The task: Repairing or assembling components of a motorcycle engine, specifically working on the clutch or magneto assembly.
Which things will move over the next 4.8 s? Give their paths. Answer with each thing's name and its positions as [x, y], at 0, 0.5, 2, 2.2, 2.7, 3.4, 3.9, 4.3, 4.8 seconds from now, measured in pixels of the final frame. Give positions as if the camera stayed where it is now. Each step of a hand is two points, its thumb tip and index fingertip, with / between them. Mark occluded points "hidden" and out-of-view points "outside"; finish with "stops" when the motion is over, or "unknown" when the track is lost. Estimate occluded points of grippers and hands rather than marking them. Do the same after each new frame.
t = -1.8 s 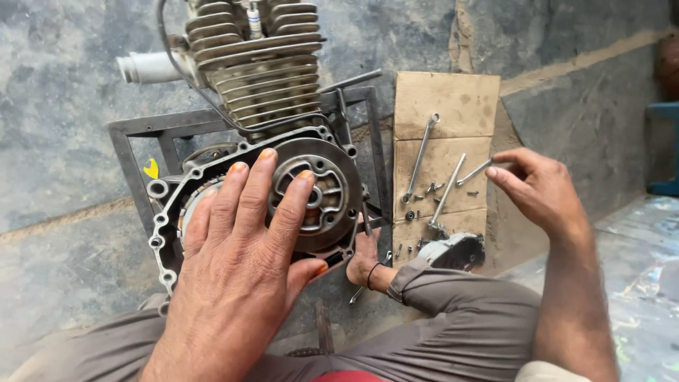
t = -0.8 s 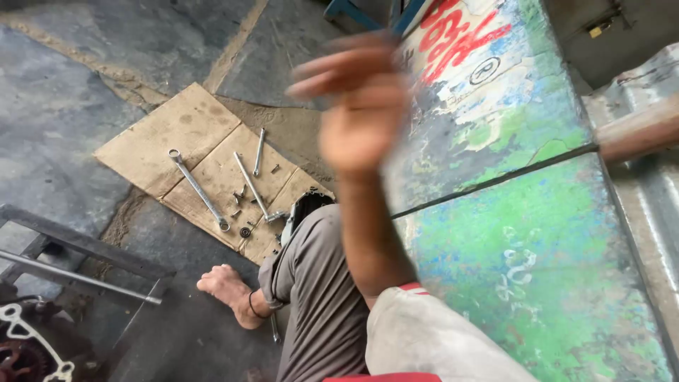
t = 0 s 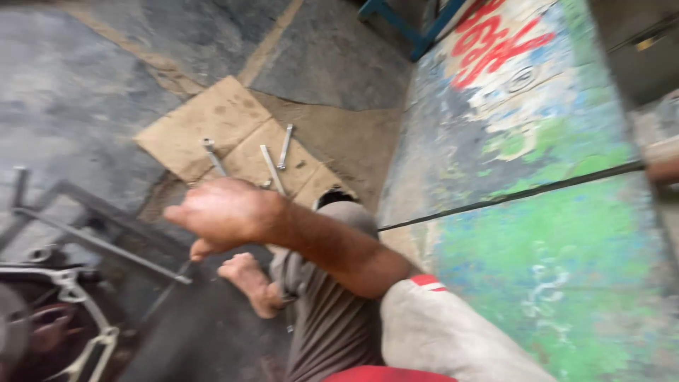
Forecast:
left hand: [262, 240]/[264, 243] [243, 268]/[246, 270] [72, 374]/outside [74, 372]/outside [52, 354]/outside [57, 344]/outside [60, 343]/outside [24, 354]/outside [25, 359]/outside
right hand: [190, 268]/[173, 224] [194, 275]/[157, 221] [151, 260]/[124, 233] [130, 272]/[108, 249] [137, 321]/[87, 289] [124, 307]/[75, 295] [121, 309]/[74, 300] [125, 319]/[69, 278] [131, 321]/[66, 287]

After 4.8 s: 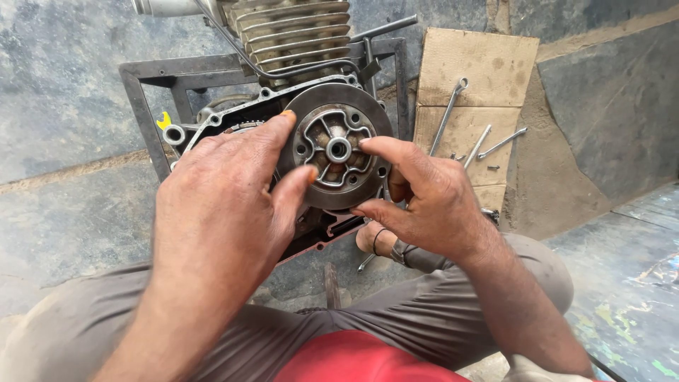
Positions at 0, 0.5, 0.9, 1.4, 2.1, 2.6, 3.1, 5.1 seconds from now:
left hand: [307, 175]/[285, 119] [308, 219]/[284, 148] [306, 213]/[283, 152] [306, 216]/[284, 151] [340, 190]/[292, 152] [334, 183]/[288, 157] [331, 178]/[284, 130] unknown
right hand: [357, 212]/[367, 139] [368, 170]/[375, 118] [360, 163]/[366, 120] [367, 190]/[356, 159] [365, 166]/[362, 158] [362, 167]/[360, 161] [426, 153]/[416, 144] [416, 215]/[417, 213]

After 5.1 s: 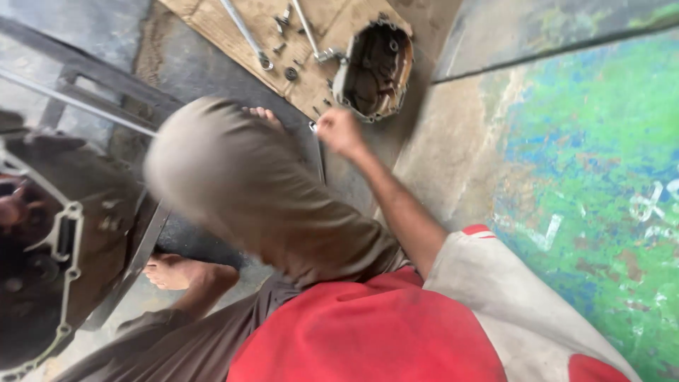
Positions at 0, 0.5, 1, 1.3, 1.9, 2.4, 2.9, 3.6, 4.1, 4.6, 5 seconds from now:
T-handle socket wrench: [69, 101] [69, 101] [69, 101] [69, 101] [69, 101] hidden outside outside outside outside outside
right hand: [320, 126]/[320, 123] [298, 132]/[302, 131] [278, 111]/[283, 112] [77, 89]/[104, 85] [17, 61]/[23, 65] unknown

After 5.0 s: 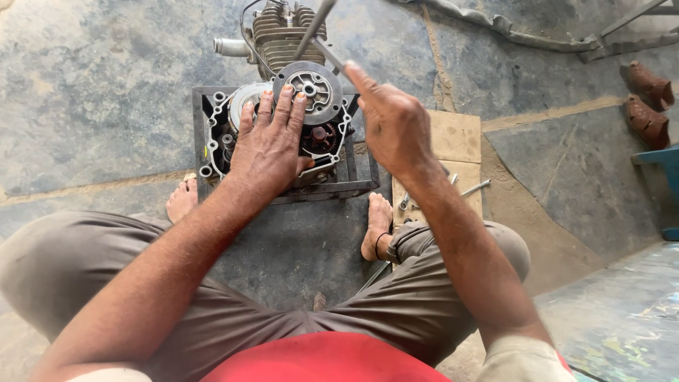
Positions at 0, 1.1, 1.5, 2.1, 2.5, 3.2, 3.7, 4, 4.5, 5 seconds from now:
T-handle socket wrench: [361, 85] [374, 122] [378, 131] [368, 122] [375, 108] [364, 98] [378, 104] [400, 101] [407, 109] [410, 115]
left hand: [312, 164]/[298, 94] [308, 165]/[296, 96] [308, 164]/[294, 94] [292, 141]/[277, 86] [291, 148]/[289, 93] [294, 145]/[292, 91] [313, 114]/[307, 80] [309, 108]/[306, 95] [311, 111]/[310, 99] [309, 102]/[310, 94]
right hand: [358, 100]/[351, 68] [387, 137]/[381, 100] [387, 146]/[385, 110] [371, 142]/[369, 108] [372, 128]/[368, 97] [372, 112]/[366, 79] [392, 117]/[393, 81] [412, 110]/[417, 74] [416, 118]/[422, 80] [417, 124]/[424, 86]

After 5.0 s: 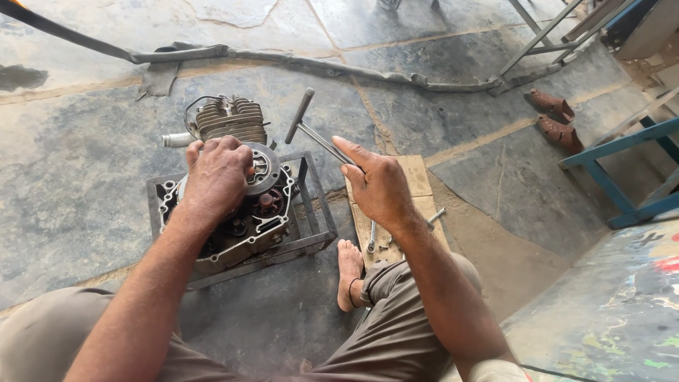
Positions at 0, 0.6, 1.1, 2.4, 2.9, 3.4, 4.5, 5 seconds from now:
T-handle socket wrench: [346, 159] [345, 160] [344, 163] [334, 153] [336, 153] [334, 151] [311, 172] [308, 173]
round ribbed metal rotor cover: [251, 167] [246, 166] [247, 168] [224, 144] [241, 164] stops
left hand: [249, 168]/[250, 161] [246, 166]/[246, 161] [243, 168]/[245, 165] [220, 146]/[217, 144] [241, 163]/[233, 162] [240, 162]/[234, 160] [246, 164]/[238, 161] [246, 166]/[237, 162]
right hand: [339, 168]/[335, 136] [342, 170]/[339, 135] [340, 170]/[336, 137] [334, 163]/[328, 132] [334, 160]/[329, 128] [334, 159]/[330, 128] [308, 180]/[296, 152] [307, 181]/[295, 155]

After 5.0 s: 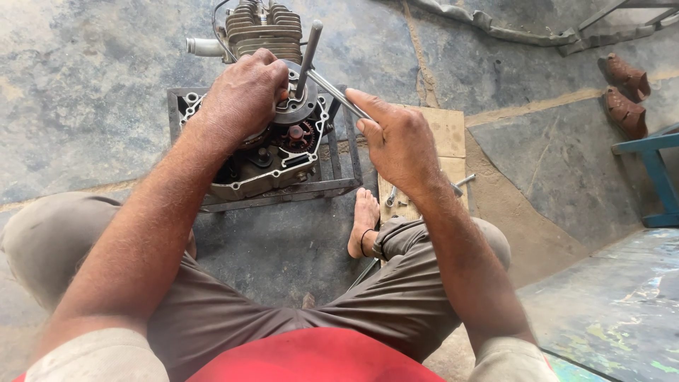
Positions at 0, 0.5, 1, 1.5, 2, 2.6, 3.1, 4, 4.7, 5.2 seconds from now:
T-handle socket wrench: [361, 114] [344, 96] [329, 79] [331, 77] [352, 86] [373, 90] [368, 78] [382, 70] [381, 78] [383, 79]
left hand: [288, 93]/[279, 87] [254, 73]/[230, 45] [263, 86]/[239, 54] [264, 86]/[244, 58] [272, 90]/[255, 68] [277, 99]/[277, 88] [279, 101]/[282, 92] [269, 80]/[274, 85] [269, 86]/[275, 82] [269, 89]/[276, 84]
right hand: [357, 123]/[350, 89] [339, 105]/[333, 70] [326, 86]/[319, 52] [325, 86]/[319, 54] [344, 97]/[341, 67] [367, 97]/[368, 61] [363, 86]/[364, 49] [379, 81]/[382, 41] [378, 85]/[381, 47] [380, 86]/[382, 47]

